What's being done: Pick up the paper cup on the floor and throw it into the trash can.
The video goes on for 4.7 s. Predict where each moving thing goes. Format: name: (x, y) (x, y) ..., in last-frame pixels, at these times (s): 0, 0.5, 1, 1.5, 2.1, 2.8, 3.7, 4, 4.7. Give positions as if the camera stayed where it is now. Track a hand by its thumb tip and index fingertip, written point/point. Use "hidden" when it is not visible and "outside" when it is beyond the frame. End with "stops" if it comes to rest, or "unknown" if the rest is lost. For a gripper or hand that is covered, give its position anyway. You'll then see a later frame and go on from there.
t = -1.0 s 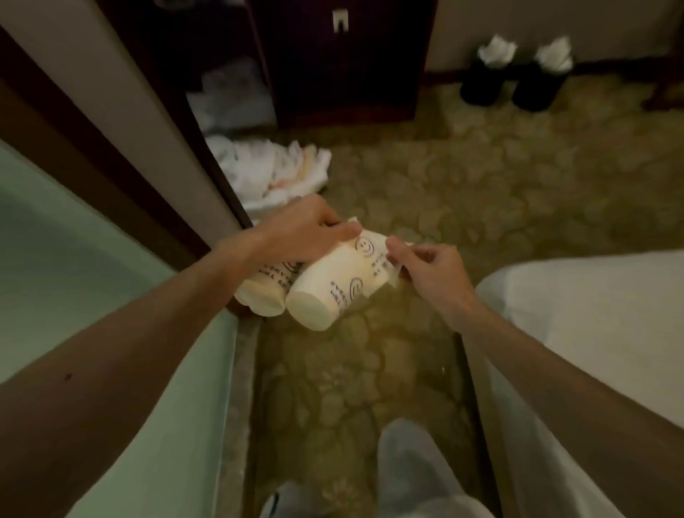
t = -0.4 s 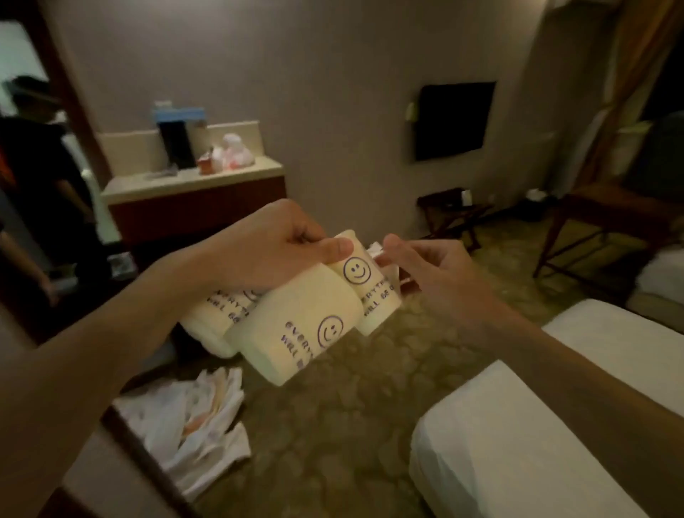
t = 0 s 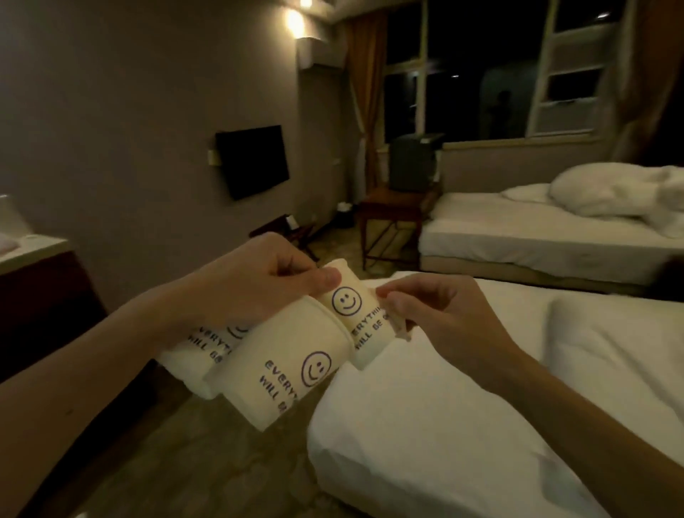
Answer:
white paper cup with smiley print: (397, 318) outside hidden hidden hidden hidden hidden hidden hidden
white paper cup with smiley print: (357, 312) outside outside hidden outside outside outside hidden hidden
white paper cup with smiley print: (286, 363) outside outside outside outside outside outside outside outside
white paper cup with smiley print: (203, 356) outside outside outside outside outside outside outside outside
left hand: (340, 272)/(337, 307) outside outside unknown
right hand: (386, 294)/(372, 295) outside unknown

